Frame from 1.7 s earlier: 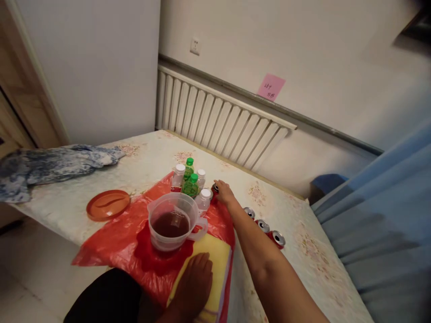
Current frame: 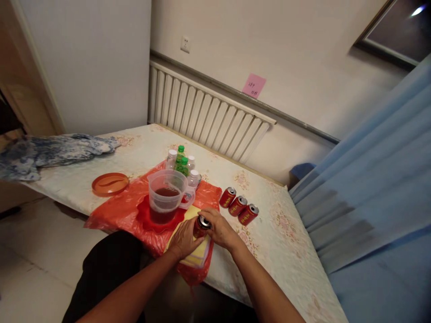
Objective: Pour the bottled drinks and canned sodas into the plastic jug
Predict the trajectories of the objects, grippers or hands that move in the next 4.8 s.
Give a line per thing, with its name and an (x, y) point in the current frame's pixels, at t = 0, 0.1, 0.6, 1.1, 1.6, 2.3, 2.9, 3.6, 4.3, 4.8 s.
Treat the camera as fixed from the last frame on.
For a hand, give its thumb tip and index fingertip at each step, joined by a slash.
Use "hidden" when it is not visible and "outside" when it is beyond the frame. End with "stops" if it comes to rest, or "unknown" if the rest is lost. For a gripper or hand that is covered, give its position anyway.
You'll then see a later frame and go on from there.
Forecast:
red soda can: (201, 227) (201, 227) (202, 226) (203, 227) (203, 228) (203, 228) (202, 227) (182, 245) (157, 254) (163, 253)
clear plastic jug: (166, 196) (166, 196) (166, 196) (166, 196) (166, 196) (166, 196) (166, 196) (166, 196) (163, 196) (200, 195)
left hand: (202, 236)/(199, 218) (201, 236)/(198, 218) (201, 235)/(199, 219) (200, 234)/(199, 219) (198, 235)/(199, 219) (199, 235)/(199, 221) (202, 236)/(202, 219) (181, 261)/(180, 234) (161, 274)/(160, 241) (164, 272)/(162, 238)
right hand: (210, 230)/(196, 214) (209, 231)/(196, 214) (203, 233)/(212, 208) (198, 236)/(208, 220) (199, 238)/(208, 222) (201, 238)/(209, 224) (200, 238)/(208, 223) (206, 210)/(204, 207) (183, 185)/(187, 198) (225, 184)/(231, 198)

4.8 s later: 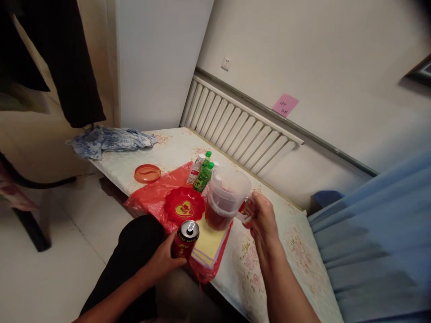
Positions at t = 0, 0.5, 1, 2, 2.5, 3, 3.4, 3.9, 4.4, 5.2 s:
red soda can: (185, 240) (201, 242) (205, 245) (206, 248) (207, 249) (206, 250) stops
clear plastic jug: (226, 197) (252, 254) (257, 268) (254, 272) stops
left hand: (184, 257)/(184, 227) (197, 259)/(197, 229) (201, 260)/(203, 233) (200, 264)/(204, 236) (200, 265)/(204, 238) (199, 265)/(204, 239) (200, 267)/(204, 239) stops
right hand: (253, 192)/(256, 206) (284, 238)/(290, 257) (284, 255)/(294, 273) (274, 255)/(289, 272) (273, 256)/(287, 272) (271, 255)/(284, 271) stops

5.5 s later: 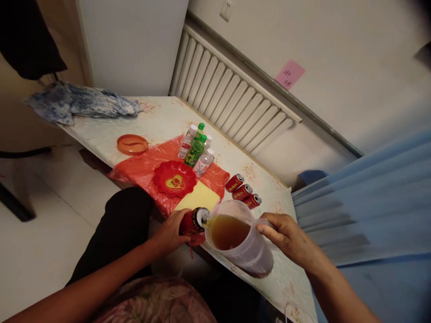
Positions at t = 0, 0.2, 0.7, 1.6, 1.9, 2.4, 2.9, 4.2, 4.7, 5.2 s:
red soda can: (195, 223) (195, 223) (194, 222) (180, 221) (178, 221) (178, 218) (187, 212) (256, 223) (260, 214) (257, 212)
clear plastic jug: (238, 238) (238, 238) (237, 237) (210, 173) (187, 162) stops
left hand: (188, 236)/(192, 211) (188, 236)/(192, 211) (188, 235)/(192, 212) (173, 236)/(177, 210) (171, 236)/(176, 211) (174, 232)/(176, 207) (187, 228)/(186, 204) (206, 205)/(208, 198) stops
right hand: (255, 224)/(267, 237) (254, 224)/(266, 237) (254, 223)/(264, 236) (240, 167)/(240, 181) (214, 160)/(214, 169) (206, 165)/(202, 173) (200, 212)/(203, 201) (251, 224)/(256, 223) (255, 214)/(261, 213) (252, 213)/(259, 212)

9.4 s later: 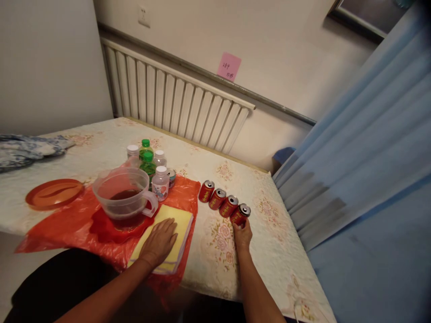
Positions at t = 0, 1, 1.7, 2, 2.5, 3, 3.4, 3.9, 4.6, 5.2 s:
right hand: (234, 222)/(240, 217) (234, 222)/(240, 218) (235, 222)/(240, 217) (235, 222)/(240, 217) (235, 222)/(240, 218) (235, 222)/(241, 217) (235, 224)/(241, 217) (235, 224)/(242, 217) (236, 230)/(239, 227) (175, 185)/(179, 173)

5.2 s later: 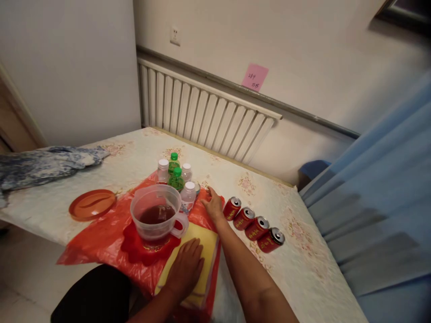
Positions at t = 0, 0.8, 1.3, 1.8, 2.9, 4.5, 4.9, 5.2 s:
green soda can: (197, 189) (199, 191) (210, 216) (209, 256) (199, 287) (189, 267) stops
left hand: (200, 258)/(204, 247) (199, 259)/(204, 248) (198, 257)/(201, 243) (207, 268)/(202, 240) (196, 314)/(200, 270) (193, 284)/(186, 251) stops
right hand: (202, 199)/(206, 186) (194, 192)/(201, 181) (209, 218)/(217, 199) (211, 268)/(218, 236) (202, 307)/(205, 261) unknown

